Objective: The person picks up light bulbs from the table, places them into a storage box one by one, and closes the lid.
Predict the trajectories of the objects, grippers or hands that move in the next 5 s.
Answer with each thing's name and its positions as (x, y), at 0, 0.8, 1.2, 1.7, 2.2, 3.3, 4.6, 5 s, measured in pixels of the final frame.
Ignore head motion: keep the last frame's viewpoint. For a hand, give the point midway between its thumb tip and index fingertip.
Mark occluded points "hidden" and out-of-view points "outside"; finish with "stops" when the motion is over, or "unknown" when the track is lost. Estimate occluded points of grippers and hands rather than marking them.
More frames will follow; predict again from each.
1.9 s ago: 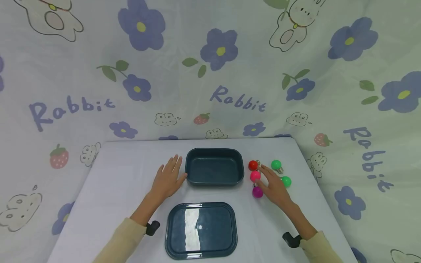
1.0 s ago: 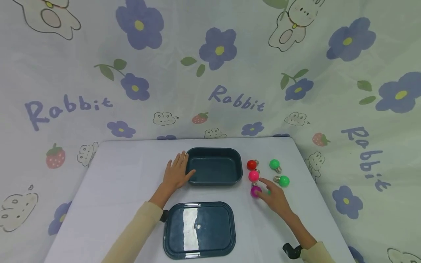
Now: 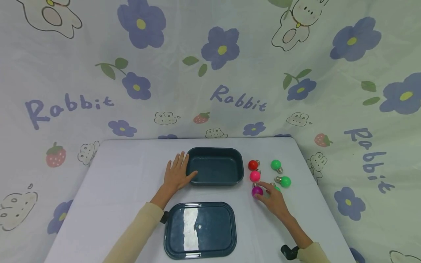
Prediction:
purple light bulb: (257, 191) (258, 191) (255, 188) (246, 178) (234, 172) (212, 168) (206, 173) (205, 176)
right hand: (250, 191) (250, 192) (248, 190) (238, 180) (226, 174) (205, 169) (199, 173) (201, 170)

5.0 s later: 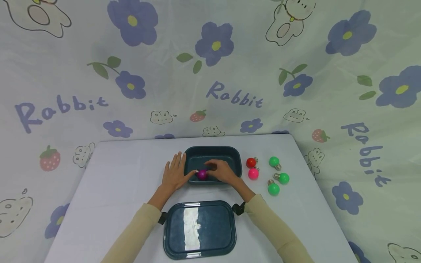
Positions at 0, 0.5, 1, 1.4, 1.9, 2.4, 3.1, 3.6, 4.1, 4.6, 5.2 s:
pink light bulb: (253, 174) (253, 174) (253, 174) (253, 174) (253, 174) (254, 173) (255, 175) (250, 167) (235, 165) (219, 166) (209, 169)
right hand: (198, 169) (208, 163) (223, 165) (237, 166) (245, 169) (248, 172) (248, 174) (243, 167) (227, 164) (211, 165) (200, 169)

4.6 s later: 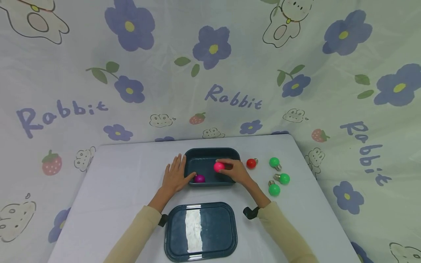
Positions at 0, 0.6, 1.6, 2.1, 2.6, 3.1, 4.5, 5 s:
pink light bulb: (219, 167) (209, 171) (208, 174) stops
right hand: (210, 167) (200, 171) (200, 172) (222, 167) (252, 176) (269, 184) (269, 187) (266, 184)

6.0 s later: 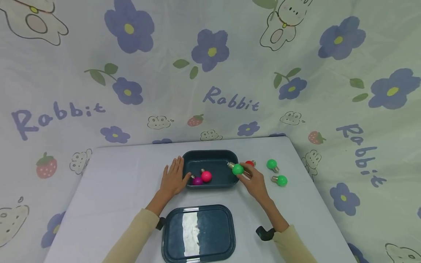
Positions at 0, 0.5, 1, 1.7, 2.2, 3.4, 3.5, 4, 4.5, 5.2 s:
green light bulb: (237, 169) (219, 164) (208, 162) (202, 163) stops
right hand: (232, 171) (213, 165) (201, 163) (194, 163) (193, 164) (213, 164) (219, 164) (243, 170) (259, 175) (274, 179)

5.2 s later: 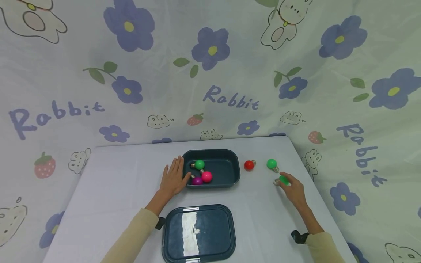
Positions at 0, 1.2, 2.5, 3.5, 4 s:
green light bulb: (283, 180) (289, 181) (246, 159) (222, 167) (219, 170)
right hand: (274, 178) (280, 180) (237, 159) (211, 168) (208, 170)

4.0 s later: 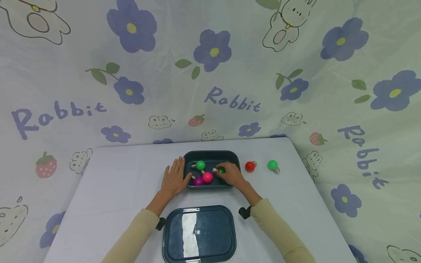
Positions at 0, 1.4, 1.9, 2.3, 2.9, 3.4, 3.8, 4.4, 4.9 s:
right hand: (209, 171) (214, 167) (228, 161) (238, 161) (246, 163) (246, 166) (246, 166) (245, 166) (241, 162)

